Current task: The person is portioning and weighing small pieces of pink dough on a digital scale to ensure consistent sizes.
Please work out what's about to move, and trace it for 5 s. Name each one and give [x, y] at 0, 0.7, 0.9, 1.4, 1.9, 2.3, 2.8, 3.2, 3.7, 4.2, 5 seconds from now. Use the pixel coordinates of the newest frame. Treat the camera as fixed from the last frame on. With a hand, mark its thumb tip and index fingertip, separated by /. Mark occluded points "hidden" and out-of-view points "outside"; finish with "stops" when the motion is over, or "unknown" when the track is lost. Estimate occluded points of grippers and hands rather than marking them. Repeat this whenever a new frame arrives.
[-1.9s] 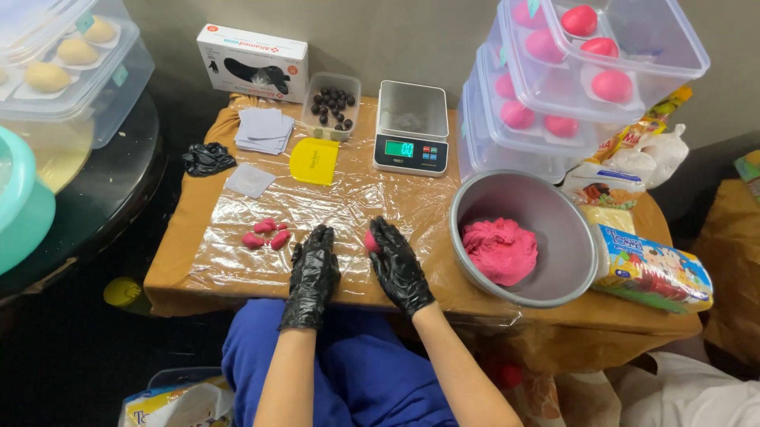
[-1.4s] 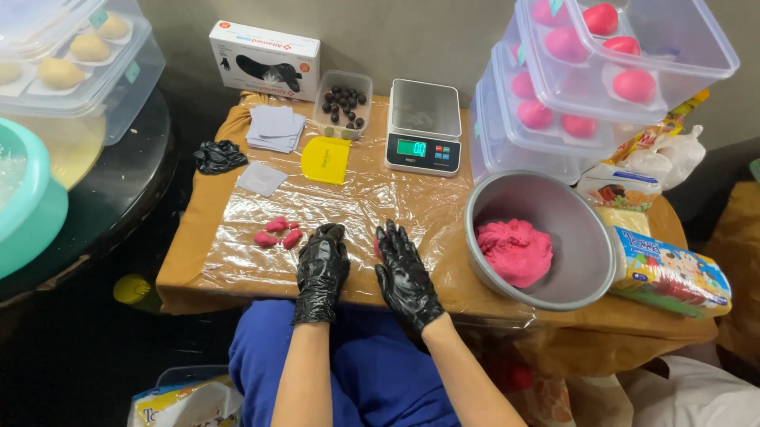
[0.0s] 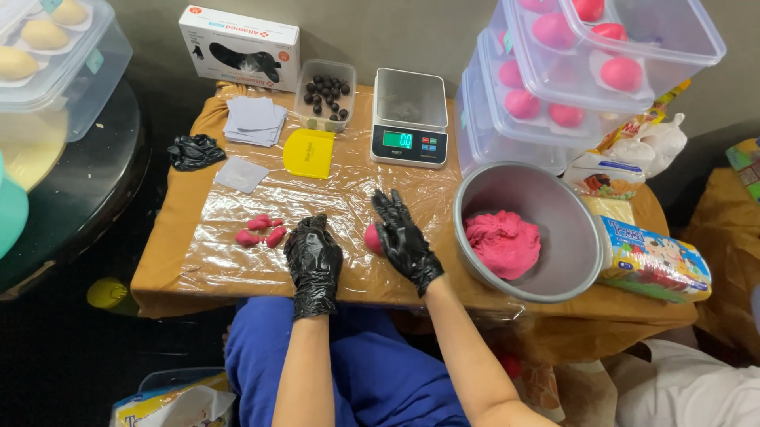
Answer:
pink dough ball: [375, 238] [372, 259] [389, 228] [385, 228] [384, 235] [379, 243] [371, 254] [368, 251] [364, 247] [367, 252] [371, 258]
right hand: [377, 224]/[371, 198] [367, 271]/[363, 242] [371, 219]/[383, 203] [372, 226]/[380, 208] [373, 237]/[388, 210] [354, 243]/[346, 225] [356, 263]/[351, 232] [351, 253]/[341, 229] [353, 251]/[353, 214] [356, 255]/[349, 229] [348, 262]/[347, 233]

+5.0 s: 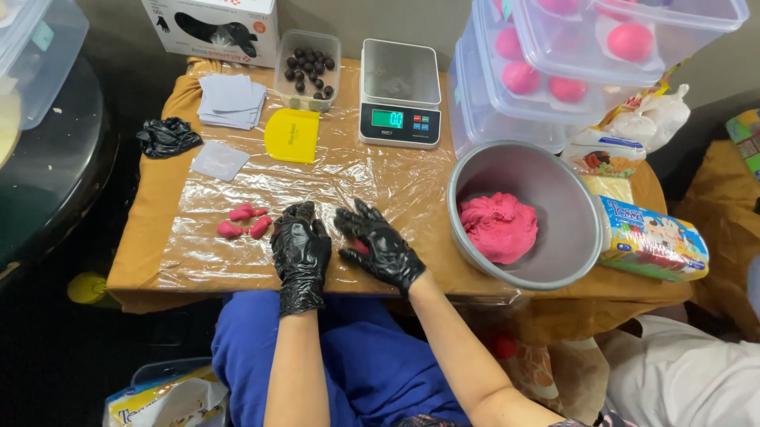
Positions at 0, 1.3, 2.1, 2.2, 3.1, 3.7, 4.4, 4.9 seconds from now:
pink dough ball: [361, 246] [374, 228] [368, 235] [378, 223] [378, 227] [382, 222] [368, 222] [377, 220]
right hand: [337, 251]/[334, 220] [377, 211]/[387, 183] [357, 241]/[352, 208] [366, 230]/[376, 195] [369, 231]/[369, 204] [365, 215]/[381, 191] [353, 223]/[354, 196] [359, 216]/[368, 189]

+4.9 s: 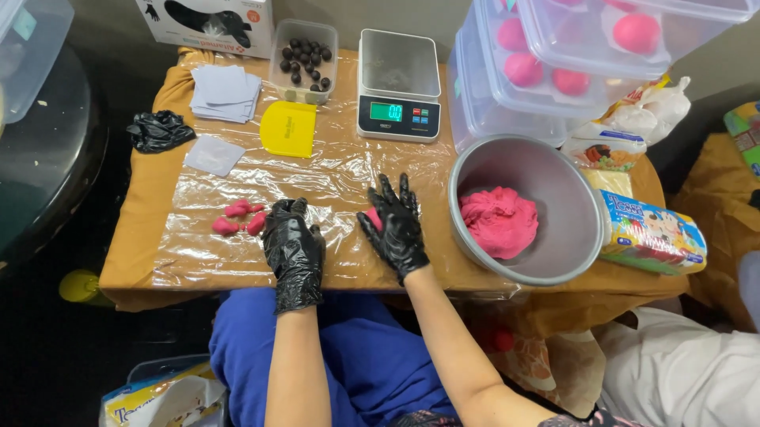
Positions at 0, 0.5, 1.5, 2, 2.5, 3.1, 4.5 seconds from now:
pink dough ball: [376, 219] [384, 220] [368, 225] [382, 236] [381, 239] [376, 220] [373, 229]
right hand: [358, 216]/[367, 188] [369, 218]/[385, 191] [346, 226]/[354, 192] [369, 236]/[368, 213] [365, 242]/[370, 212] [362, 215]/[378, 188] [354, 238]/[360, 200]

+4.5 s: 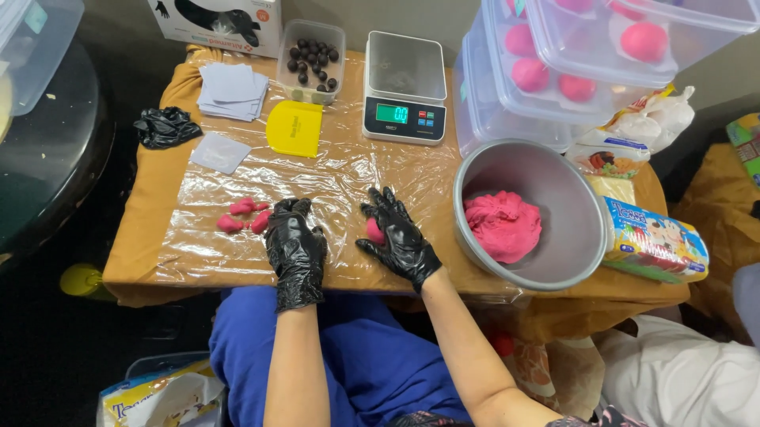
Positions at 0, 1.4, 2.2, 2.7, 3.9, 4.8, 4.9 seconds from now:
pink dough ball: [376, 230] [379, 219] [376, 237] [372, 243] [382, 221] [385, 216] [376, 227]
right hand: [357, 238]/[364, 201] [359, 225]/[376, 196] [355, 247]/[351, 211] [356, 254]/[360, 221] [363, 212]/[376, 178] [372, 207]/[384, 180] [356, 223]/[362, 188]

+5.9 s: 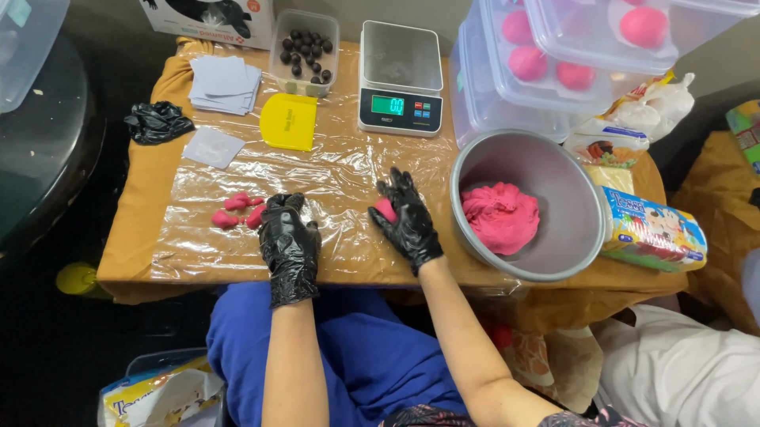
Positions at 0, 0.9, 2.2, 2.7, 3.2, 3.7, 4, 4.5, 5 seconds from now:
pink dough ball: [386, 211] [382, 224] [377, 218] [373, 216] [377, 223] [381, 224] [363, 227] [374, 217] [373, 212]
right hand: [372, 210]/[378, 181] [387, 221]/[394, 183] [356, 222]/[385, 177] [348, 217]/[384, 173] [360, 239]/[366, 184] [364, 230]/[387, 188] [347, 235]/[345, 198] [366, 193]/[376, 163] [356, 211]/[365, 173]

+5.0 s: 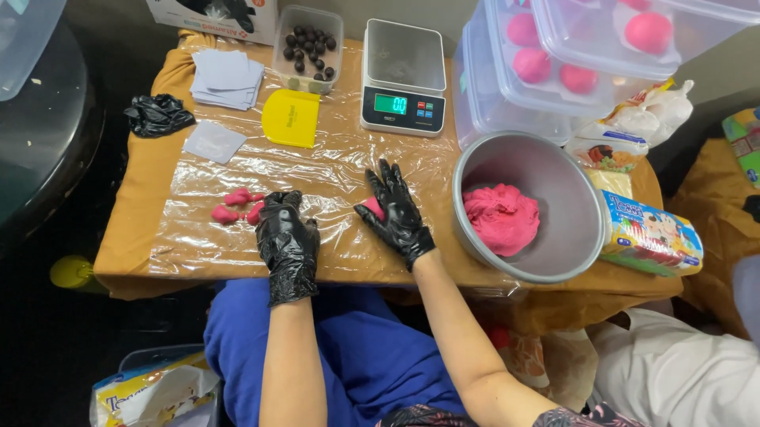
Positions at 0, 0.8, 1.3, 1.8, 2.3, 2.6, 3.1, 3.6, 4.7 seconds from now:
pink dough ball: [374, 210] [383, 216] [383, 218] [383, 211] [383, 222] [383, 221] [389, 215] [388, 213] [394, 223]
right hand: [357, 209]/[367, 171] [369, 228]/[383, 188] [385, 229]/[396, 183] [370, 216]/[376, 179] [394, 212]/[398, 175] [370, 237]/[364, 201] [372, 219]/[394, 179] [373, 209]/[385, 170] [381, 241]/[385, 202]

